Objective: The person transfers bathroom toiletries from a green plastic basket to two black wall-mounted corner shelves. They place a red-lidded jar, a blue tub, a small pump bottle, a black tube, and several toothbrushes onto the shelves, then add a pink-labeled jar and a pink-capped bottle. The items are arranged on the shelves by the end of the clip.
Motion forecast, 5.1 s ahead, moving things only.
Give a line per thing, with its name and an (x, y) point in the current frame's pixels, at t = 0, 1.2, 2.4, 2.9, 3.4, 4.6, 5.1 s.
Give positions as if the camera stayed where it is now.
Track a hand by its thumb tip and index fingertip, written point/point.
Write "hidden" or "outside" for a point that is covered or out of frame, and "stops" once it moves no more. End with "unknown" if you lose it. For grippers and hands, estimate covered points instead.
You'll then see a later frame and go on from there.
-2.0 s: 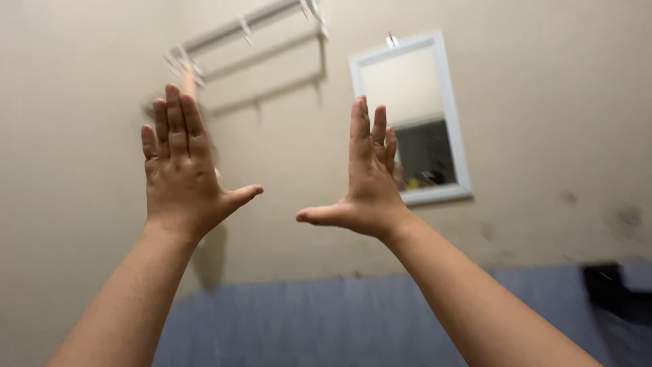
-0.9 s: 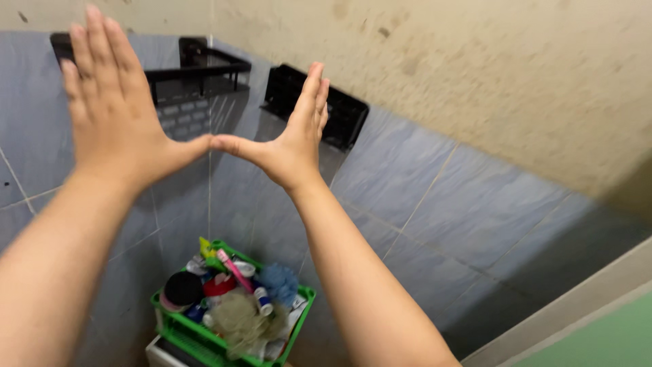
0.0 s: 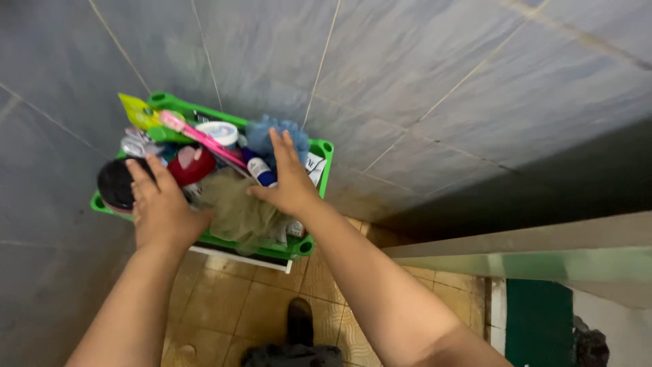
red-lidded jar: (191, 166) (199, 169) hidden hidden hidden outside outside
left hand: (212, 215)/(146, 158) (215, 190)/(173, 151) outside unknown
right hand: (249, 196)/(276, 130) (210, 193)/(196, 143) outside unknown

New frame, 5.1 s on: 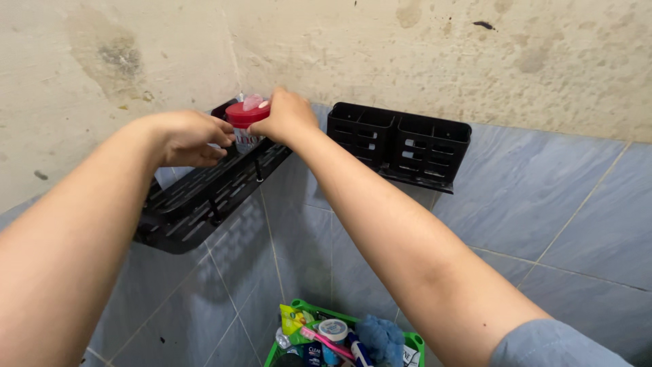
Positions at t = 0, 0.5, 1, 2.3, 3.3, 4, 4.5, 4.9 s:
red-lidded jar: (248, 122) (242, 131) (240, 132) (239, 137) (249, 122) stops
left hand: (235, 141)/(239, 130) (226, 157)/(225, 158) (226, 156)/(217, 159) (187, 87)/(231, 137) (146, 21)/(215, 56) (275, 357)/(294, 366) outside/(288, 353) outside/(310, 328)
right hand: (247, 134)/(271, 101) (269, 120)/(275, 97) (249, 143)/(268, 81) (240, 154)/(271, 101) (262, 121)/(290, 79) outside/(338, 322) (333, 358)/(342, 313) (328, 366)/(323, 325)

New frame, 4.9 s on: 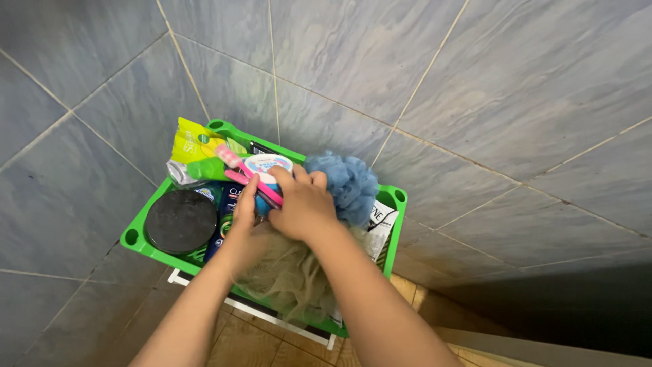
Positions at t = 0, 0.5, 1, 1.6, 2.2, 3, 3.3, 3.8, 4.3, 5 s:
blue tub with white lid: (267, 177) (270, 181) (270, 172) hidden hidden hidden hidden hidden outside outside
pink toothbrush: (252, 177) (234, 206) (233, 218) stops
left hand: (284, 227)/(256, 173) (265, 240)/(258, 202) (249, 244)/(248, 208) (232, 96)/(94, 1) unknown
right hand: (274, 216)/(273, 172) (262, 201)/(289, 178) (272, 199)/(300, 180) (281, 3)/outside unknown

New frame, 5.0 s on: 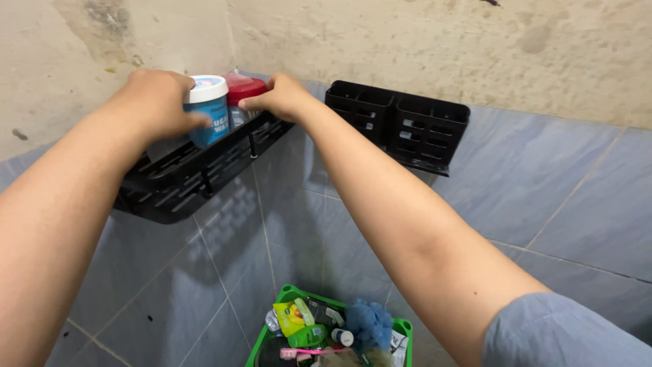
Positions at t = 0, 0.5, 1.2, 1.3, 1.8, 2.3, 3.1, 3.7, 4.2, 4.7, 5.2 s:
red-lidded jar: (244, 98) (250, 86) (250, 86) (250, 86) (250, 86) (250, 86) (250, 86) (250, 86) (250, 86) (250, 86) hidden
blue tub with white lid: (207, 110) (214, 103) (197, 117) (202, 120) (185, 67) (95, 74) (216, 92) (208, 121) (218, 113) hidden hidden
left hand: (205, 127)/(190, 101) (214, 127)/(215, 85) (175, 123)/(154, 104) (187, 130)/(162, 106) (210, 90)/(204, 69) (93, 87)/(134, 79) (182, 47)/(197, 62) (200, 101)/(185, 108) (199, 113)/(195, 99) (226, 91)/(223, 77) outside
right hand: (226, 107)/(251, 93) (236, 112)/(241, 93) (172, 129)/(202, 82) (185, 128)/(201, 79) (226, 35)/outside (215, 41)/(203, 22) (200, 80)/(231, 52) (212, 135)/(209, 91) (217, 125)/(215, 76) (261, 106)/(256, 91) outside/(370, 358)

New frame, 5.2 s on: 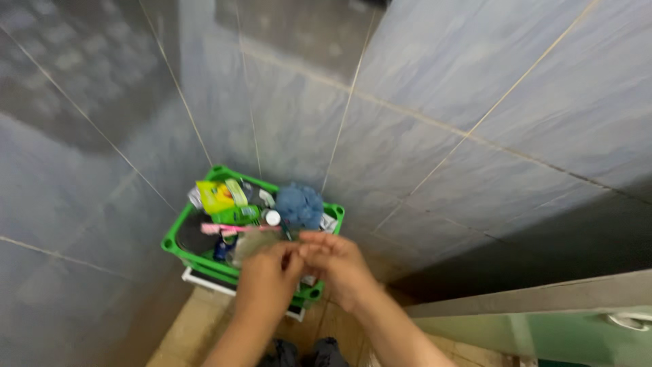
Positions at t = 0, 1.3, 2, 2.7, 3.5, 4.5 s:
small blue and white pump bottle: (271, 217) hidden (250, 197) (174, 233) (196, 229) (191, 224)
black tube: (259, 196) (259, 196) (259, 196) (259, 196) (260, 195) (224, 224)
teal toothbrush with head cap: hidden (266, 203) (266, 203) (266, 203) hidden (245, 200)
left hand: (301, 251)/(299, 248) (240, 248)/(222, 222) (250, 212)/(252, 201) (190, 232)/(185, 226) (208, 232)/(204, 222) (199, 222)/(202, 222)
right hand: (307, 250)/(303, 236) (259, 240)/(257, 218) (284, 197)/(280, 193) (270, 224)/(276, 194) (275, 217)/(289, 194) (246, 223)/(245, 215)

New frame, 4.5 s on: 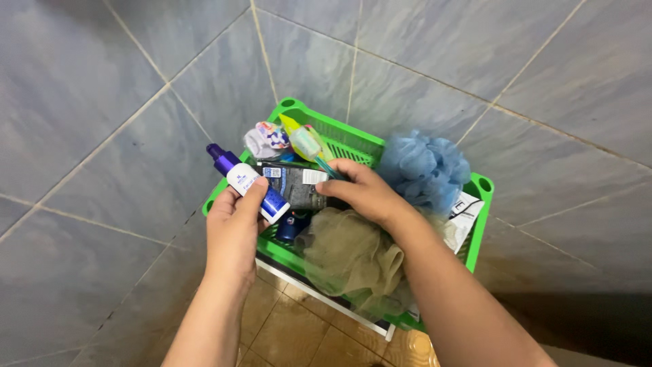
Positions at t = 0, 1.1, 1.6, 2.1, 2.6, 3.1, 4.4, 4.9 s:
small blue and white pump bottle: (249, 183) outside outside hidden outside hidden outside hidden
black tube: (292, 187) (292, 230) stops
teal toothbrush with head cap: (319, 159) (303, 198) (303, 198) hidden hidden hidden hidden hidden
left hand: (259, 182)/(263, 183) (276, 1)/outside outside unknown
right hand: (317, 190)/(315, 179) outside unknown

